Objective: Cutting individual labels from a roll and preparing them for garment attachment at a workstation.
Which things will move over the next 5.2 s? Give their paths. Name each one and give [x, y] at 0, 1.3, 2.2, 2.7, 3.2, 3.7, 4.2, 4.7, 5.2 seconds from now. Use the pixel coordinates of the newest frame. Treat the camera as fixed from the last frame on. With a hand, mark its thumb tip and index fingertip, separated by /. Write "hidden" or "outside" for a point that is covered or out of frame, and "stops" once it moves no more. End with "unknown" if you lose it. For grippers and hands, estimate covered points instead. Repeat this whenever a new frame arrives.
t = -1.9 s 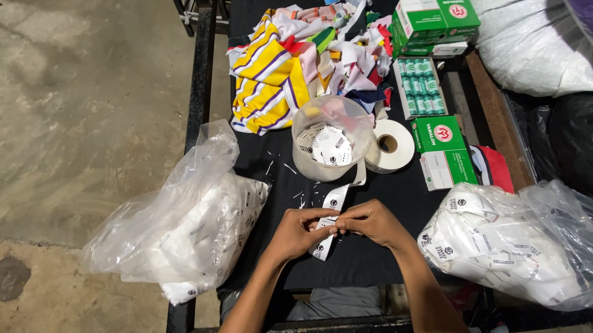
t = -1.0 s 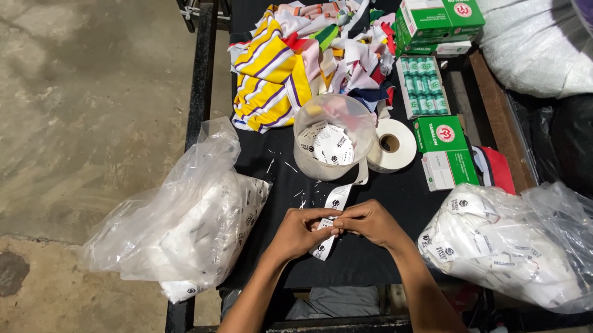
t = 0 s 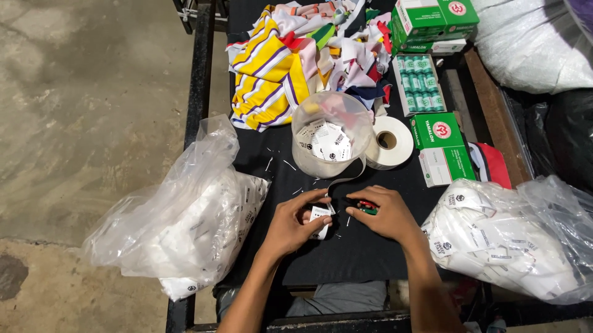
red and green thread snips: [367, 207] hidden [384, 212] [384, 212] [384, 212] [384, 212] [384, 212] [382, 207] [380, 203]
long white printed label strip: [332, 188] [324, 194] [331, 189] [332, 191] [345, 207] [336, 207] [336, 203] [337, 201] [341, 203]
single white cut label: [321, 221] [342, 188] [353, 141] hidden hidden hidden hidden hidden hidden
left hand: [329, 219]/[328, 192] [317, 199]/[319, 191] [316, 206]/[324, 200] [320, 208]/[323, 211] [317, 221]/[320, 225] [310, 218]/[321, 214] [333, 221]/[333, 194] [330, 223]/[333, 208] [333, 226]/[335, 208]
right hand: [349, 210]/[346, 197] [346, 191]/[344, 180] [363, 136]/[354, 131] [381, 167]/[382, 156] [365, 189]/[364, 200] [340, 207]/[339, 209] [339, 217]/[332, 193] [360, 203]/[357, 182] [360, 206]/[360, 197]

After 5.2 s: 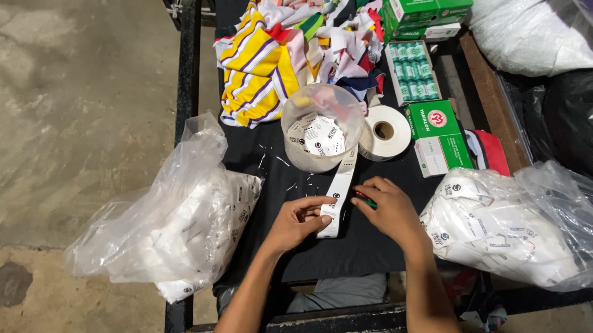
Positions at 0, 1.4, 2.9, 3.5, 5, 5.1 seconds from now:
right hand: [354, 199]/[355, 191] [345, 219]/[340, 217] [342, 215]/[338, 217] stops

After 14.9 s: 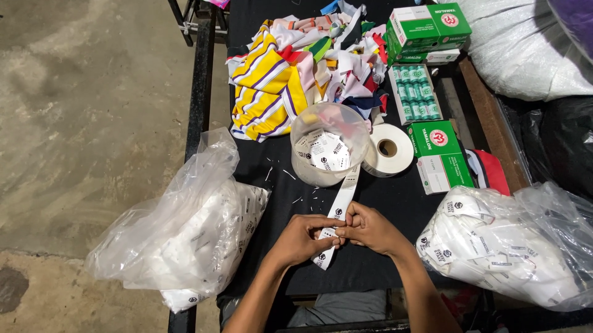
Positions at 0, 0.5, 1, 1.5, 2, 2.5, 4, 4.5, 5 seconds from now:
long white printed label strip: [337, 212] [338, 212] [338, 211] [337, 211] [337, 210] [336, 210] [334, 199] [328, 201] [325, 201]
left hand: [336, 242]/[345, 224] [336, 244]/[346, 225] [336, 243]/[347, 222] [340, 243]/[346, 220] [337, 243]/[345, 219] [335, 242]/[343, 219] [332, 236]/[334, 209] [327, 228]/[328, 206] [322, 215]/[326, 213]
right hand: [336, 231]/[347, 226] [337, 231]/[347, 226] [336, 232]/[347, 225] [333, 231]/[349, 224] [333, 230]/[345, 223] [335, 230]/[346, 224] [338, 224]/[336, 218] [334, 223]/[332, 224] [337, 219]/[327, 208]

